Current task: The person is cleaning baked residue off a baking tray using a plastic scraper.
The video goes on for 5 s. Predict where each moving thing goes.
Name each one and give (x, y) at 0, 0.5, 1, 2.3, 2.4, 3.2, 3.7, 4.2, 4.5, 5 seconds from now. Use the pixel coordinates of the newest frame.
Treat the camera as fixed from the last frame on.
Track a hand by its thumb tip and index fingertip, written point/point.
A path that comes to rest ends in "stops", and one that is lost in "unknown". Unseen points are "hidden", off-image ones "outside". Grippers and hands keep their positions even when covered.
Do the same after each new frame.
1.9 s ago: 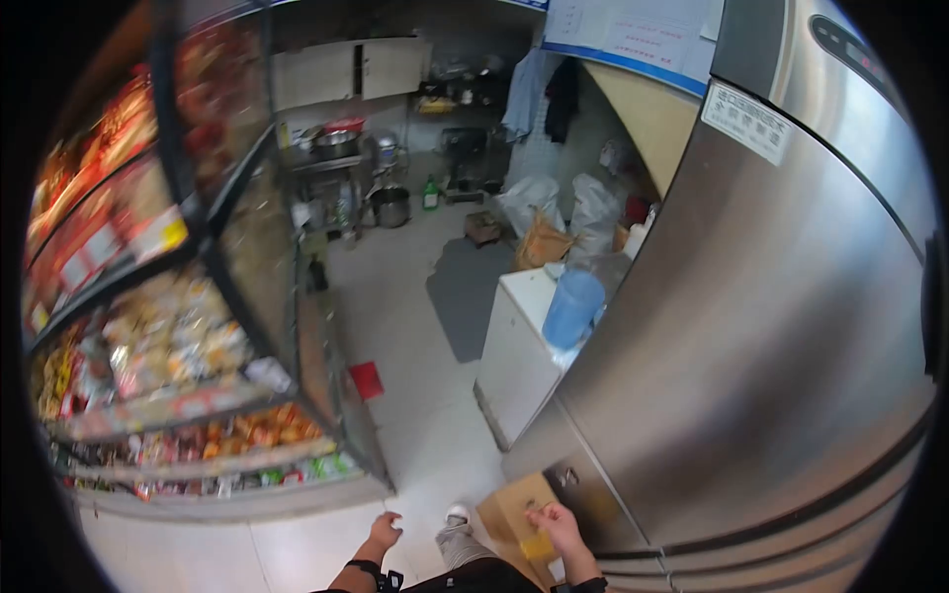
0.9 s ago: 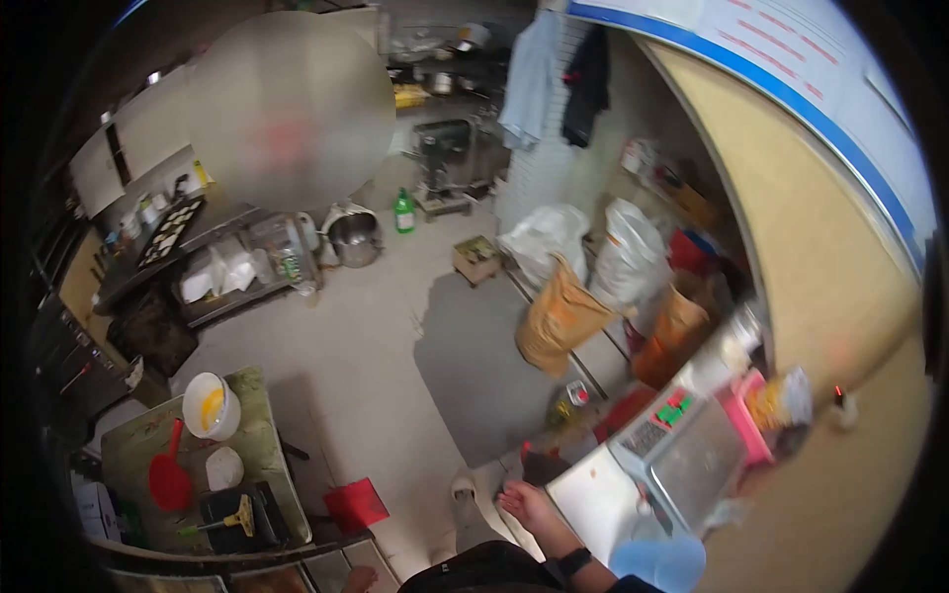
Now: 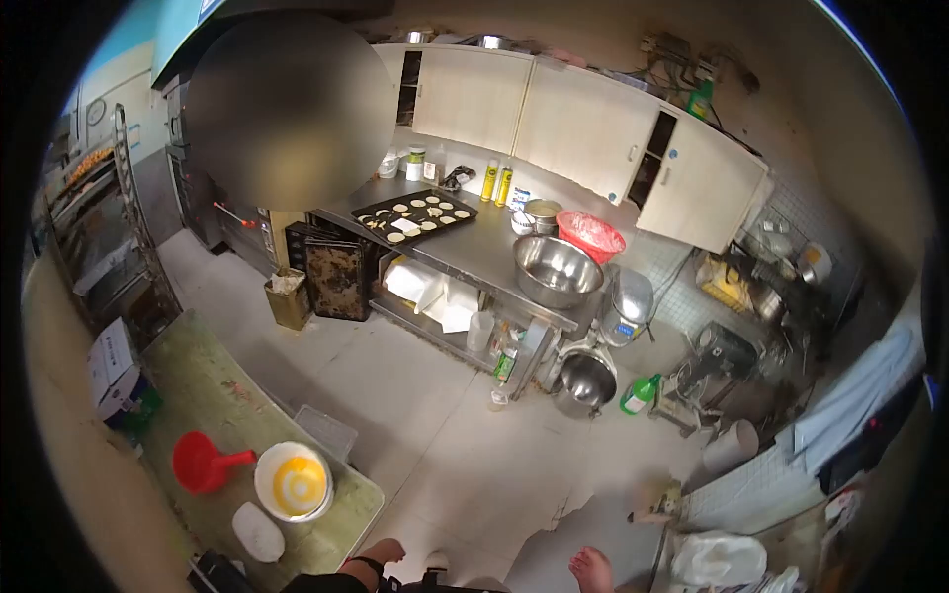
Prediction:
white plastic scraper: (406, 227) (406, 227) (406, 227) (386, 222) (382, 228) (389, 231) (405, 224) (421, 217) (436, 215) (444, 210)
left hand: (403, 557)/(398, 559) (402, 437)/(399, 439) (346, 396)/(349, 399) (377, 235)/(376, 240) (377, 233)/(376, 238) (377, 237)/(380, 241) (378, 235)/(380, 241) (377, 239)/(376, 245) stops
right hand: (587, 550)/(583, 551) (543, 370)/(541, 372) (441, 246)/(442, 247) (390, 220)/(391, 221) (385, 226)/(387, 225) (388, 230)/(394, 228) (405, 223)/(408, 222) (422, 216)/(424, 216) (436, 215)/(439, 215) (445, 211)/(446, 212)

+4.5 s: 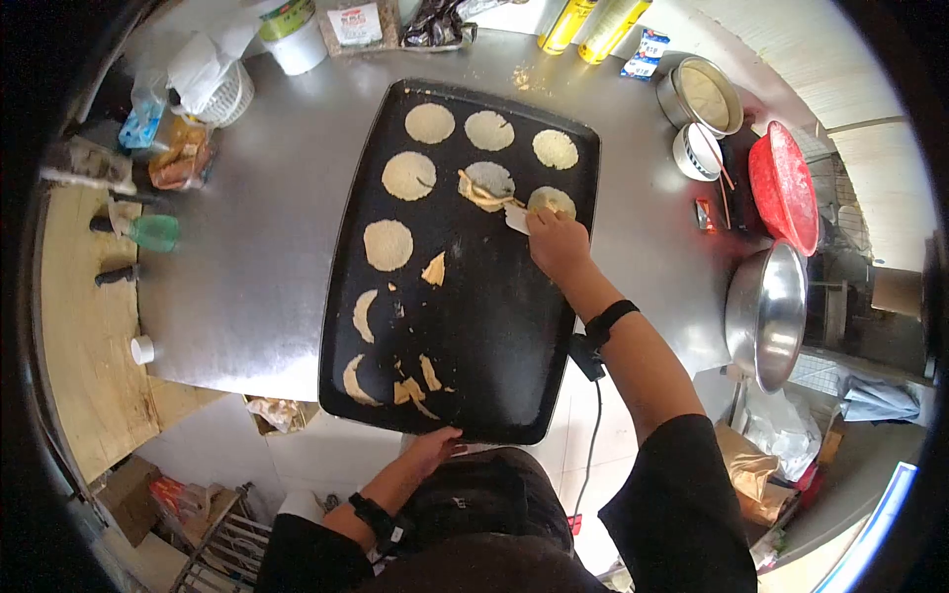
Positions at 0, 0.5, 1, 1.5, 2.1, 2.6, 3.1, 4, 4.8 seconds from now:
black baking tray: (461, 255) (467, 246) (465, 238) (458, 244) (457, 241) (457, 243) (466, 237) (460, 243) (440, 261)
white plastic scraper: (520, 218) (526, 171) (533, 121) (539, 140) (540, 128) (525, 186) (536, 165) (511, 207) (454, 151)
left hand: (457, 430)/(461, 426) (457, 426)/(462, 420) (457, 427)/(462, 427) (457, 426)/(463, 426) (457, 428)/(464, 429) (458, 429)/(463, 429) (457, 427)/(462, 429) (435, 420)/(428, 406) (431, 421)/(427, 405)
right hand: (536, 233)/(537, 223) (540, 189)/(539, 184) (549, 139)/(546, 134) (551, 156)/(554, 152) (558, 145)/(554, 140) (546, 196)/(535, 183) (552, 179)/(542, 163) (531, 223)/(520, 203) (479, 162)/(478, 155)

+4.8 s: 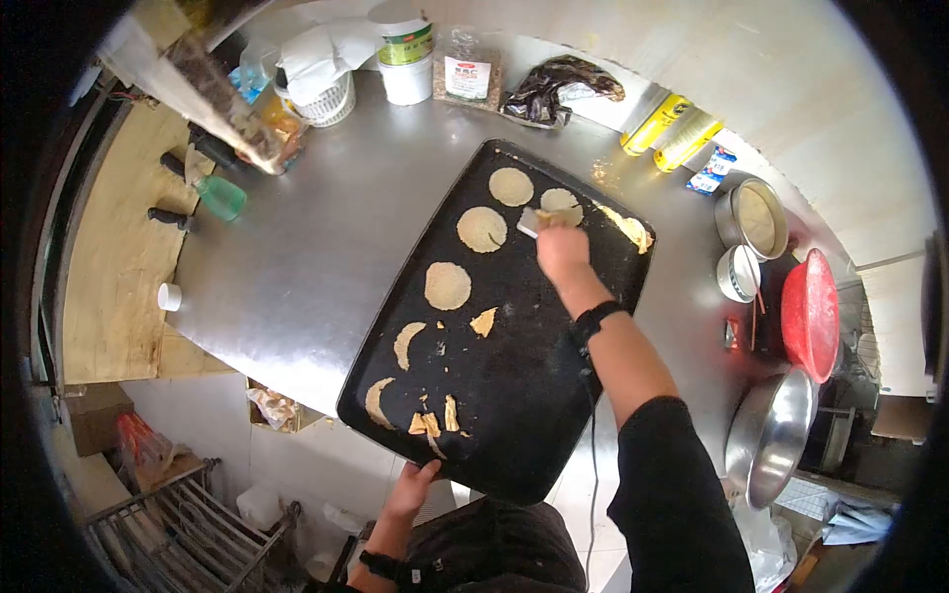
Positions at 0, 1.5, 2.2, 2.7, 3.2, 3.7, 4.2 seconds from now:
black baking tray: (500, 319) (503, 314) (500, 314) (499, 318) (478, 346) (445, 367) (436, 373)
white plastic scraper: (532, 224) (552, 228) (547, 196) (557, 195) (514, 328) (434, 466) (411, 430)
left hand: (437, 459)/(437, 445) (438, 463)/(437, 448) (439, 464)/(434, 445) (440, 462)/(441, 450) (432, 462)/(427, 449) (379, 440)/(395, 437) (365, 430)/(371, 437)
right hand: (548, 239)/(549, 233) (571, 240)/(568, 235) (561, 204)/(564, 204) (569, 203)/(570, 202) (535, 332)/(511, 316) (450, 468)/(430, 458) (434, 436)/(408, 421)

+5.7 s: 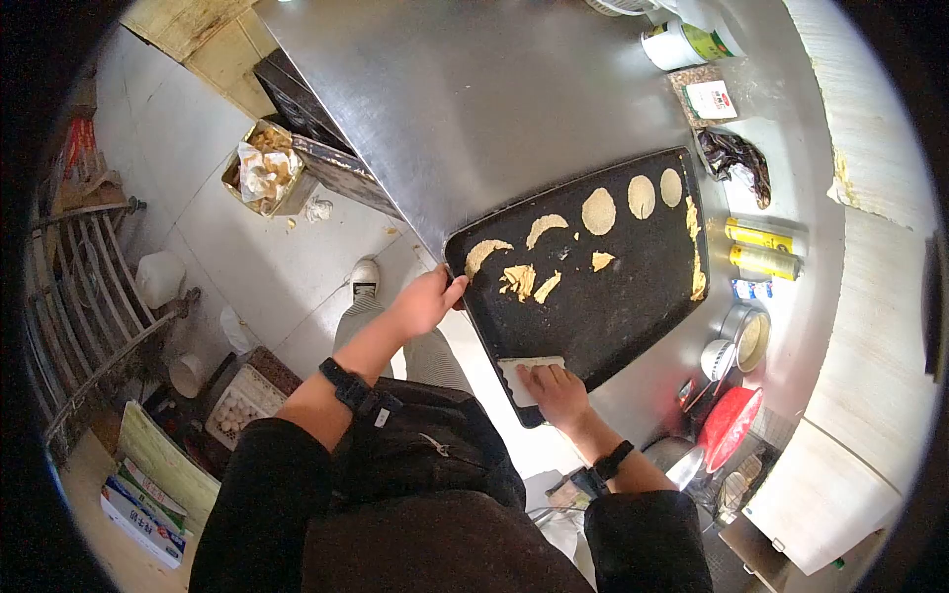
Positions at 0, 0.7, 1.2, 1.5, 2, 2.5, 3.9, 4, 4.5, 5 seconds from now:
black baking tray: (584, 282) (587, 283) (585, 280) (585, 278) (590, 273) (590, 270) (596, 265) (597, 267) (600, 266) (608, 263)
white plastic scraper: (526, 378) (474, 303) (479, 269) (512, 244) (531, 254) (558, 241) (592, 222) (611, 192) (626, 202) (660, 173)
right hand: (538, 388)/(523, 366) (492, 315)/(487, 290) (496, 285)/(497, 267) (524, 265)/(526, 240) (545, 274)/(548, 254) (567, 264)/(572, 246) (603, 242)/(603, 226) (618, 212)/(616, 206) (633, 218)/(632, 211) (662, 192)/(660, 194)

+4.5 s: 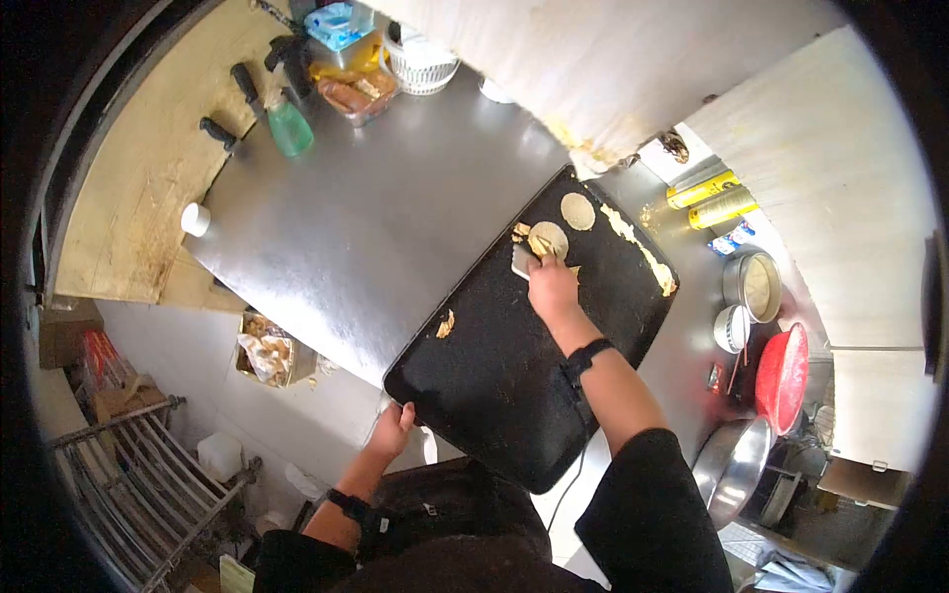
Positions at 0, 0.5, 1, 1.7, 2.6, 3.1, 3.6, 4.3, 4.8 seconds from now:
black baking tray: (535, 329) (540, 324) (538, 322) (543, 324) (540, 328) (539, 326) (542, 328) (556, 324) (510, 369)
white plastic scraper: (525, 262) (550, 211) (549, 267) (581, 192) (525, 277) (442, 354) (534, 373) (629, 389) (597, 426)
left hand: (411, 404)/(408, 414) (412, 402)/(417, 415) (410, 403)/(413, 408) (417, 400)/(419, 416) (414, 405)/(418, 425) (413, 401)/(420, 424) (417, 400)/(416, 414) (429, 348)/(417, 339) (398, 439)/(387, 430)
right hand: (538, 274)/(535, 266) (561, 227)/(562, 229) (565, 281)/(563, 273) (585, 201)/(585, 201) (543, 285)/(541, 280) (459, 363)/(462, 353) (561, 217)/(563, 211) (634, 386)/(634, 381) (608, 423)/(604, 407)

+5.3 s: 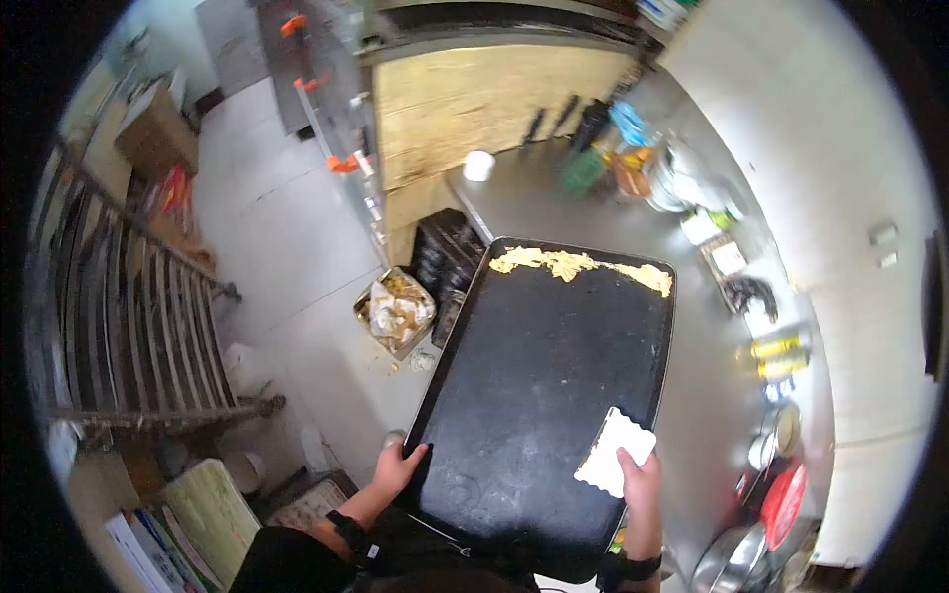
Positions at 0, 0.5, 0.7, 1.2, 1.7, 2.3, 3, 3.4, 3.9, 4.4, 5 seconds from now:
black baking tray: (543, 393) (451, 353) (444, 344) (453, 333) (437, 336) (435, 348) (294, 342) (168, 214) (161, 41) (148, 49) (167, 47)
white plastic scraper: (615, 452) (486, 332) (439, 294) (427, 283) (407, 283) (413, 290) (382, 322) (275, 210) (266, 34) (205, 40) (165, 43)
left hand: (423, 446)/(412, 447) (392, 429)/(402, 436) (416, 426)/(426, 435) (456, 422)/(473, 424) (455, 430)/(472, 432) (438, 437)/(453, 444) (241, 467)/(243, 468) (140, 438)/(137, 421) (46, 288)/(60, 272) (50, 201)/(66, 193) (104, 202)/(108, 202)
right hand: (621, 451)/(623, 440) (486, 326)/(497, 316) (435, 288)/(447, 280) (422, 278)/(432, 269) (405, 279)/(414, 272) (408, 287)/(420, 279) (384, 324)/(383, 320) (281, 220)/(281, 212) (266, 38)/(264, 45) (203, 47)/(210, 46) (156, 55)/(165, 54)

